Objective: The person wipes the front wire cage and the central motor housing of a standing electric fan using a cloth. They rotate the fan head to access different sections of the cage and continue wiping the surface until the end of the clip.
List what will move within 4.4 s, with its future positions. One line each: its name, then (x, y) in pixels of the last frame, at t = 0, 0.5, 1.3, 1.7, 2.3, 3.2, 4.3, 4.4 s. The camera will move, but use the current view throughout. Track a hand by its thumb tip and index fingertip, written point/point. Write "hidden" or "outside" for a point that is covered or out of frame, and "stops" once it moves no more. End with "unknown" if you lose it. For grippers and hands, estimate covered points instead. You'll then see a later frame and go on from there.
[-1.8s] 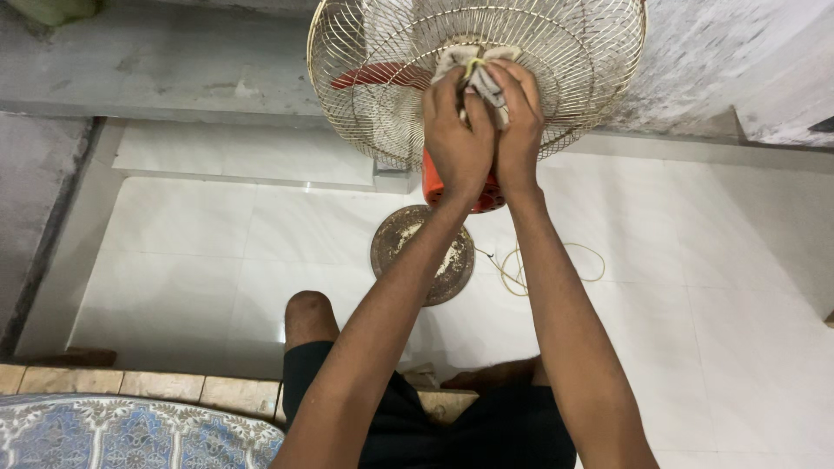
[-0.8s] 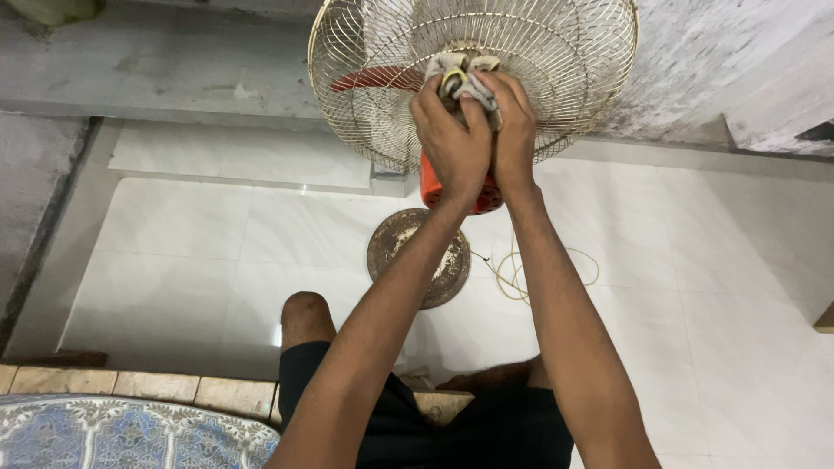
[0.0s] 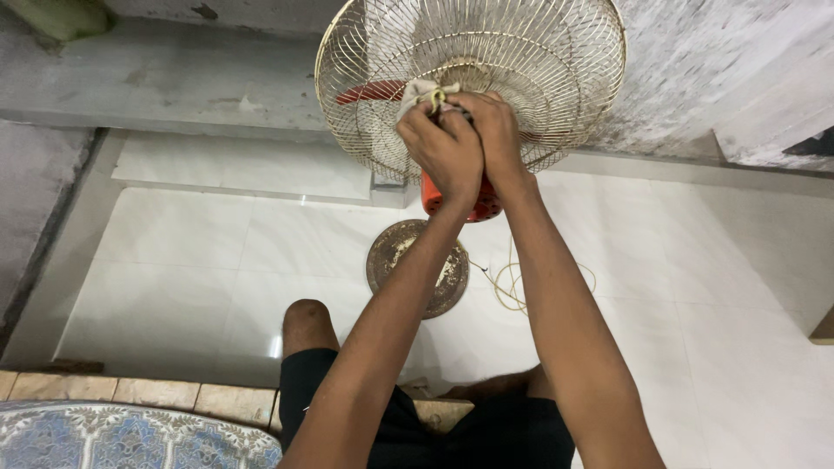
grey cloth with yellow trim: (429, 99) (416, 100) (448, 85) (437, 92) (431, 102) (436, 87) (424, 89) (443, 87)
left hand: (448, 112)/(432, 108) (449, 110)/(423, 98) (464, 100)/(449, 90) (454, 100)/(432, 90) (446, 112)/(417, 103) (445, 106)/(406, 84) (494, 108)/(463, 70) (484, 105)/(453, 73)
right hand: (449, 115)/(444, 103) (441, 117)/(440, 99) (469, 87)/(480, 70) (495, 80)/(493, 73) (483, 81)/(483, 102) (468, 88)/(468, 76) (477, 87)/(484, 56) (494, 87)/(507, 56)

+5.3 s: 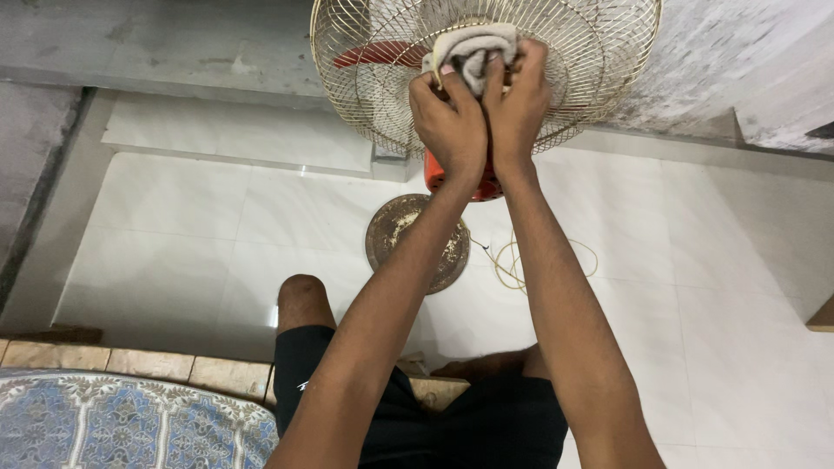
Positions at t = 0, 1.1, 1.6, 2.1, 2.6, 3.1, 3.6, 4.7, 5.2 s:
grey cloth with yellow trim: (472, 52) (465, 36) (477, 30) (438, 36) (431, 35) (452, 35) (456, 33) (438, 43) (454, 47)
left hand: (449, 70)/(443, 83) (485, 74)/(454, 38) (494, 65)/(425, 27) (436, 62)/(384, 60) (429, 57)/(392, 49) (496, 64)/(459, 20) (473, 59)/(433, 25) (461, 65)/(427, 38) (454, 71)/(431, 56)
right hand: (497, 55)/(511, 50) (454, 68)/(524, 21) (454, 66)/(513, 13) (443, 74)/(449, 23) (441, 81)/(443, 32) (465, 69)/(514, 23) (460, 70)/(475, 41) (453, 66)/(458, 40) (448, 74)/(463, 49)

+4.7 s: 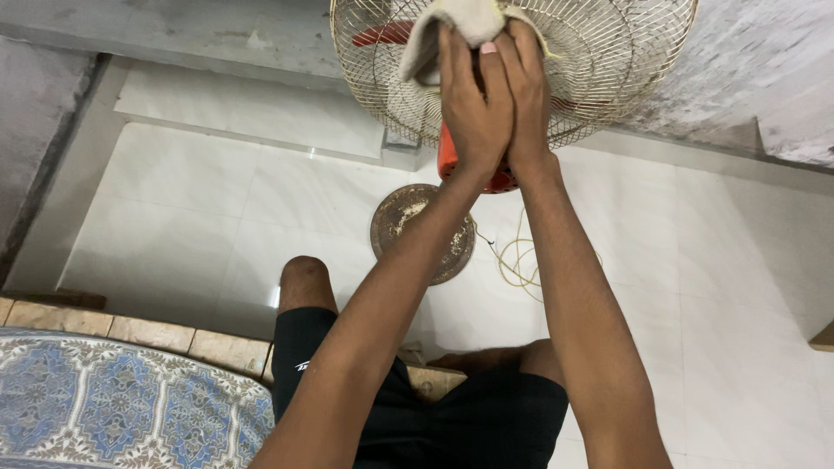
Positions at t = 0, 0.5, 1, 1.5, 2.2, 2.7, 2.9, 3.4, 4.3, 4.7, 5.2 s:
grey cloth with yellow trim: (467, 29) (482, 34) (454, 56) (484, 41) (507, 44) (489, 46) (477, 45) (523, 47) (623, 71) outside outside
standing fan with wire cage and red motor housing: (487, 107) (484, 109) (486, 111) (485, 108) (482, 108) (482, 110) (484, 111) (485, 109) (493, 87) stops
left hand: (489, 54)/(455, 24) (481, 60)/(457, 43) (461, 72)/(413, 64) (491, 61)/(472, 48) (525, 66)/(520, 41) (486, 63)/(458, 37) (479, 65)/(448, 38) (530, 66)/(527, 40) (553, 89)/(551, 84) (554, 94)/(549, 93) (554, 89)/(551, 93)
right hand: (480, 54)/(487, 27) (474, 62)/(492, 36) (460, 86)/(458, 52) (484, 67)/(490, 34) (522, 59)/(558, 40) (503, 64)/(521, 31) (484, 68)/(497, 32) (539, 64)/(566, 48) (645, 60)/(670, 58) outside outside

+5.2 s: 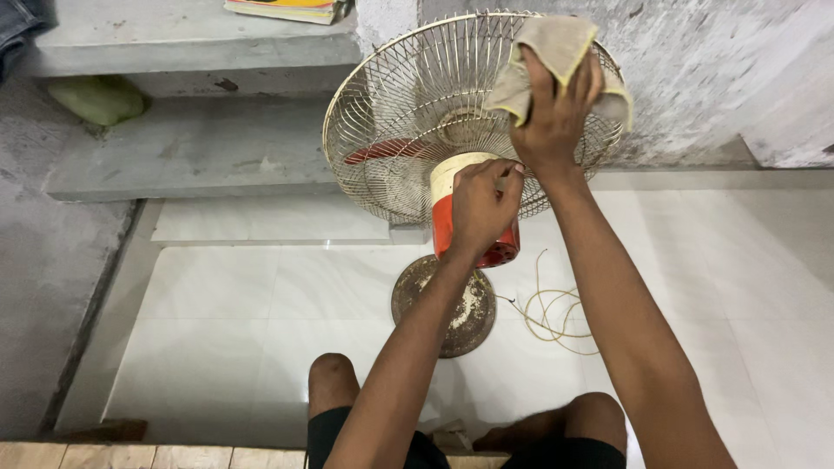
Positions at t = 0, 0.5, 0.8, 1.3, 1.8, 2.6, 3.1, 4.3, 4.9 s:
grey cloth with yellow trim: (558, 68) (594, 110) (593, 125) (551, 67) (477, 25) (454, 94) (543, 106) (549, 183) (521, 164)
left hand: (519, 169)/(518, 170) (519, 169)/(518, 171) (522, 171)/(520, 172) (517, 162)/(518, 191) (485, 160)/(503, 198) (479, 160)/(502, 198) (483, 159)/(499, 203) stops
right hand: (502, 93)/(532, 52) (581, 123)/(618, 96) (575, 136)/(616, 114) (496, 80)/(524, 42) (418, 47)/(432, 2) (439, 122)/(432, 85) (546, 123)/(552, 100) (541, 207)/(542, 184) (518, 197)/(516, 184)

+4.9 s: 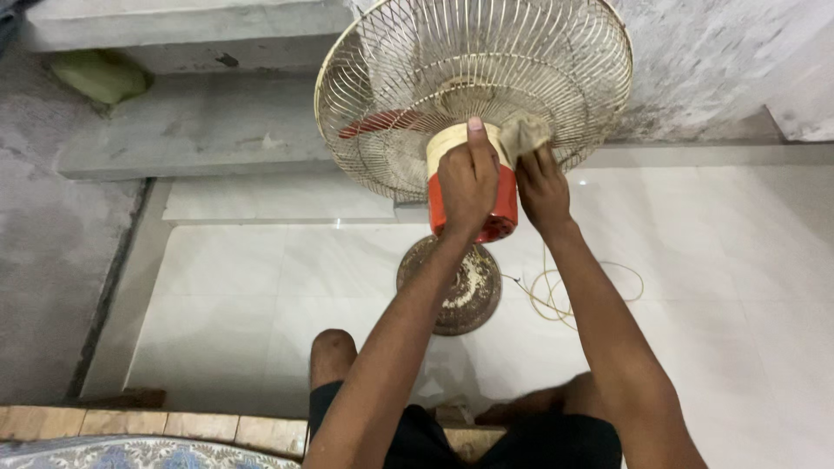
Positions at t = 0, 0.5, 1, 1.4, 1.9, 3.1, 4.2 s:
grey cloth with yellow trim: (525, 135) (518, 136) (463, 119) (391, 126) (358, 34) (387, 160) (450, 178)
left hand: (473, 125)/(493, 172) (498, 125)/(484, 119) (456, 127)/(447, 126) (386, 134)/(375, 123) (372, 8)/outside (403, 166)/(413, 142) (439, 201)/(443, 176)
right hand: (521, 170)/(519, 156) (535, 152)/(534, 125) (497, 128)/(495, 99) (443, 154)/(445, 127) (428, 162)/(435, 138) (437, 163)/(440, 144) (483, 143)/(493, 157)

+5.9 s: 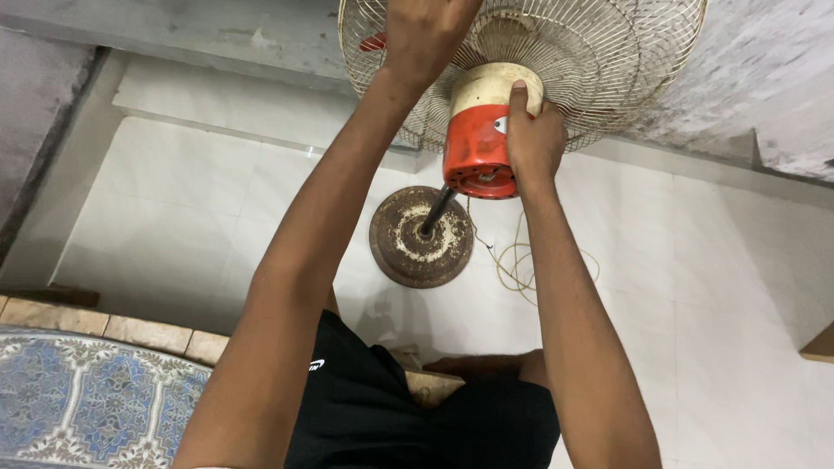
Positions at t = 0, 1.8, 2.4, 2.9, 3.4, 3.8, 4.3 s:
grey cloth with yellow trim: hidden (442, 40) (404, 79) (387, 84) (372, 85) (362, 85) (395, 96)
left hand: (463, 5)/outside outside (400, 66)/(404, 41) (387, 55)/(376, 39) unknown

